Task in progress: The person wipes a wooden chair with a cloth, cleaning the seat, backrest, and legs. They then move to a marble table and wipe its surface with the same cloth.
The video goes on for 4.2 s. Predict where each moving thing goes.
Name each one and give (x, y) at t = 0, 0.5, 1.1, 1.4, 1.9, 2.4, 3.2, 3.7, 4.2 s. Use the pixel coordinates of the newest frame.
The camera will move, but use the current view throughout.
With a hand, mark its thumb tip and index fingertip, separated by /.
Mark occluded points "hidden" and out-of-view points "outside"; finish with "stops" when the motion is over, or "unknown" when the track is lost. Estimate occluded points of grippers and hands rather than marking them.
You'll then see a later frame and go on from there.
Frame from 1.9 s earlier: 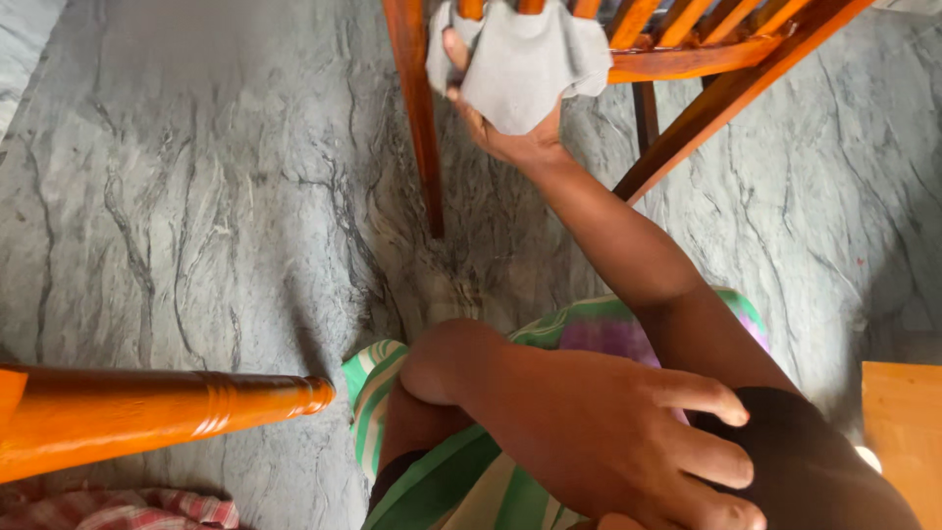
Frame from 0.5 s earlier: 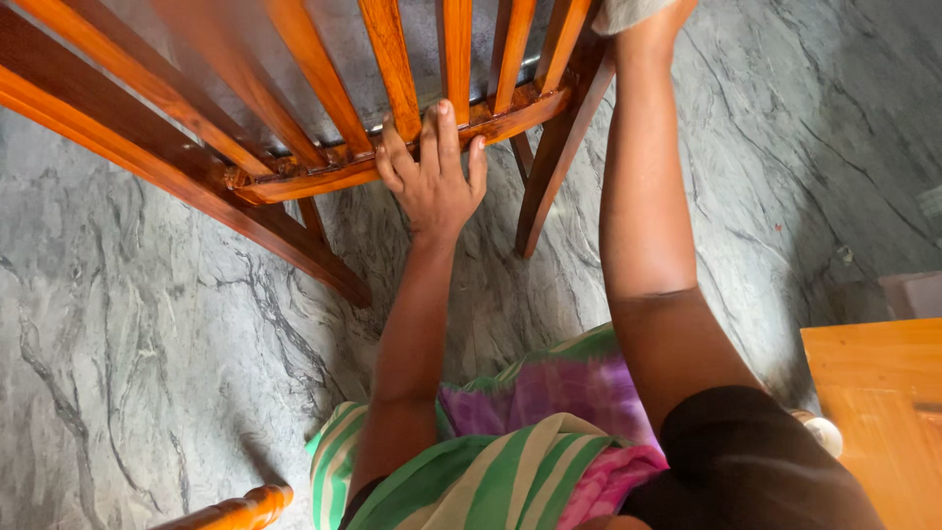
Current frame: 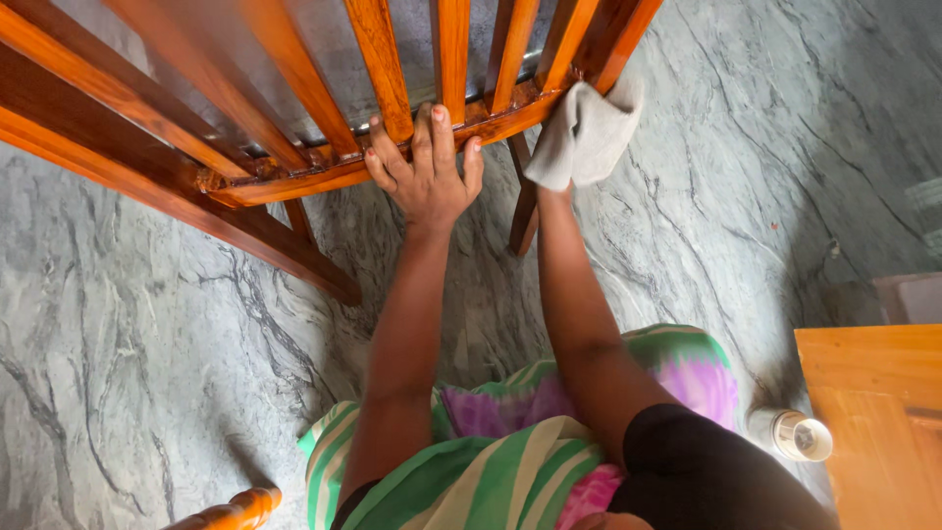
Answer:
grey cleaning cloth: (586, 135) (535, 214) (545, 195) (597, 118) (560, 170) (532, 221) (361, 96) hidden hidden
wooden slat-back chair: (375, 125) (385, 132) (372, 144) (374, 136) (372, 139) (360, 180) outside stops
left hand: (470, 138)/(435, 109) (472, 140)/(439, 109) (473, 134)/(443, 98) (469, 142)/(445, 101) (470, 141)/(446, 104) (462, 152)/(442, 101) (316, 201)/(256, 158) (1, 216)/outside (119, 169)/(61, 146)
right hand: (544, 109)/(561, 108) (489, 221)/(495, 224) (529, 177)/(536, 175) (555, 120)/(563, 116) (511, 177)/(527, 168) (503, 201)/(543, 194) (315, 166)/(269, 127) unknown

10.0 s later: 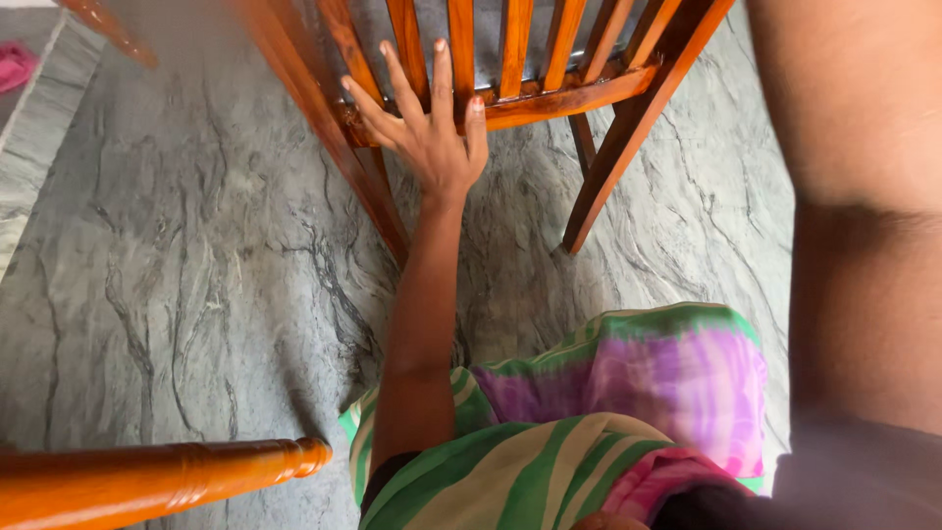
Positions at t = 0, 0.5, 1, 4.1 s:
wooden slat-back chair: (500, 77) (492, 79) (455, 82) (489, 79)
left hand: (472, 98)/(440, 49) (463, 106)/(444, 60) (464, 107)/(444, 68) (463, 108)/(444, 96)

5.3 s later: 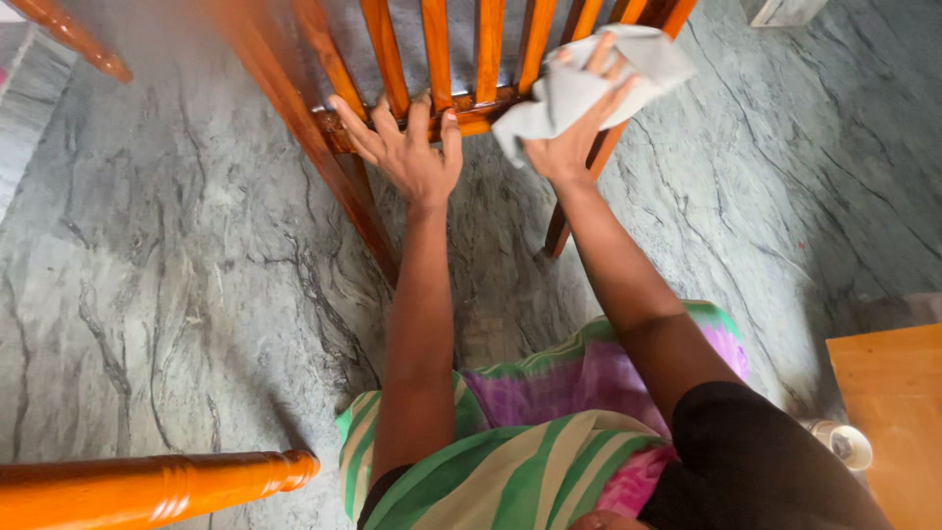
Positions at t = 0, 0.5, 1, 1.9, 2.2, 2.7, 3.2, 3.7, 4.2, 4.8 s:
grey cleaning cloth: (593, 88) hidden hidden outside hidden hidden hidden hidden hidden hidden
wooden slat-back chair: (464, 85) (469, 71) outside hidden hidden hidden hidden hidden hidden hidden
left hand: (445, 112)/(426, 99) (422, 110)/(420, 83) outside unknown

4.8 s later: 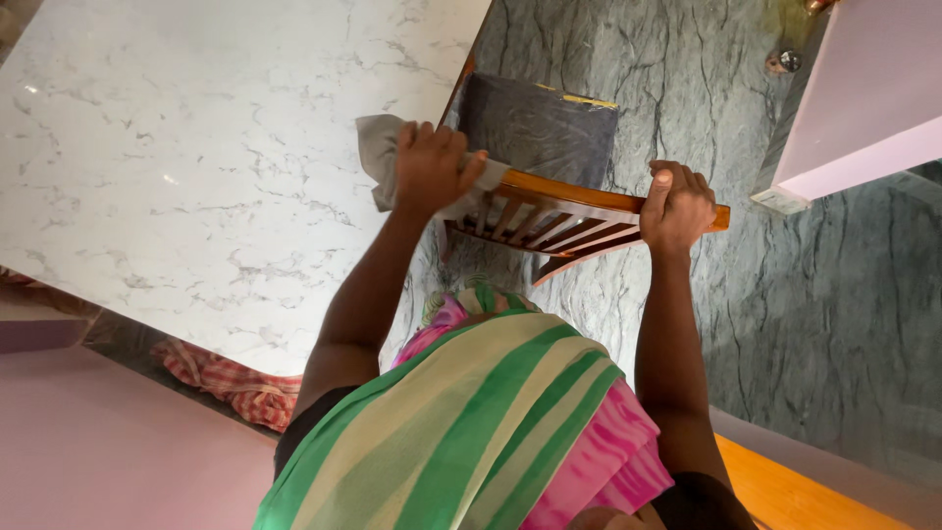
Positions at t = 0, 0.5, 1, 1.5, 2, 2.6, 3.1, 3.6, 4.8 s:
grey cleaning cloth: (409, 165) (432, 171) (574, 204) (572, 206) (567, 191) (587, 216) (596, 218) (549, 210) (613, 262)
wooden slat-back chair: (537, 194) (548, 199) (541, 174) (536, 174) (536, 176) (529, 179) (530, 184) (532, 180) (536, 247)
left hand: (485, 154)/(462, 150) (497, 155)/(489, 152) (522, 144)/(512, 146) (524, 171)/(502, 174) (515, 182)/(516, 141) (518, 181)/(512, 155) (516, 184)/(518, 145) (517, 179)/(515, 149) (497, 265)/(460, 257)
right hand: (667, 168)/(651, 167) (645, 160)/(644, 155) (536, 204)/(559, 176) (618, 178)/(637, 200) (539, 208)/(576, 191) (589, 187)/(613, 185) (623, 185)/(637, 189) (538, 192)/(564, 174) (649, 228)/(653, 229)

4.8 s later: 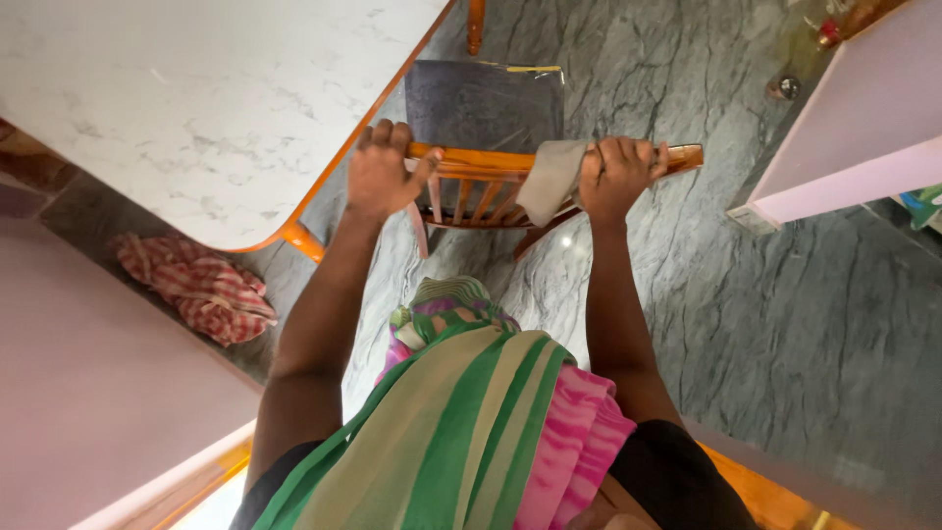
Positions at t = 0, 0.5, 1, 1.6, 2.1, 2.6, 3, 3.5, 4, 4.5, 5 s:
grey cleaning cloth: (552, 180) (557, 231) (697, 205) (683, 249) (479, 144) (277, 91) (230, 167) (329, 17) (350, 46) (335, 44) outside
wooden slat-back chair: (489, 165) (489, 215) (577, 225) (569, 213) (376, 77) (376, 77) (376, 77) (376, 77) (376, 77) hidden hidden
left hand: (437, 154)/(405, 141) (488, 268)/(456, 244) (660, 313)/(634, 269) (373, 271)/(363, 256) (304, 231)/(296, 214) (252, 191)/(239, 184) (249, 191)/(201, 179) (274, 227)/(226, 204) (270, 226)/(220, 206) (298, 135)/(252, 127) (344, 100)/(306, 98)
right hand: (589, 147)/(595, 152) (589, 185)/(596, 192) (715, 159)/(717, 159) (697, 195)/(705, 201) (483, 97)/(491, 97) (287, 79)/(281, 43) (228, 189)/(196, 186) (315, 42)/outside (361, 84)/(335, 28) (353, 76)/(322, 22) outside

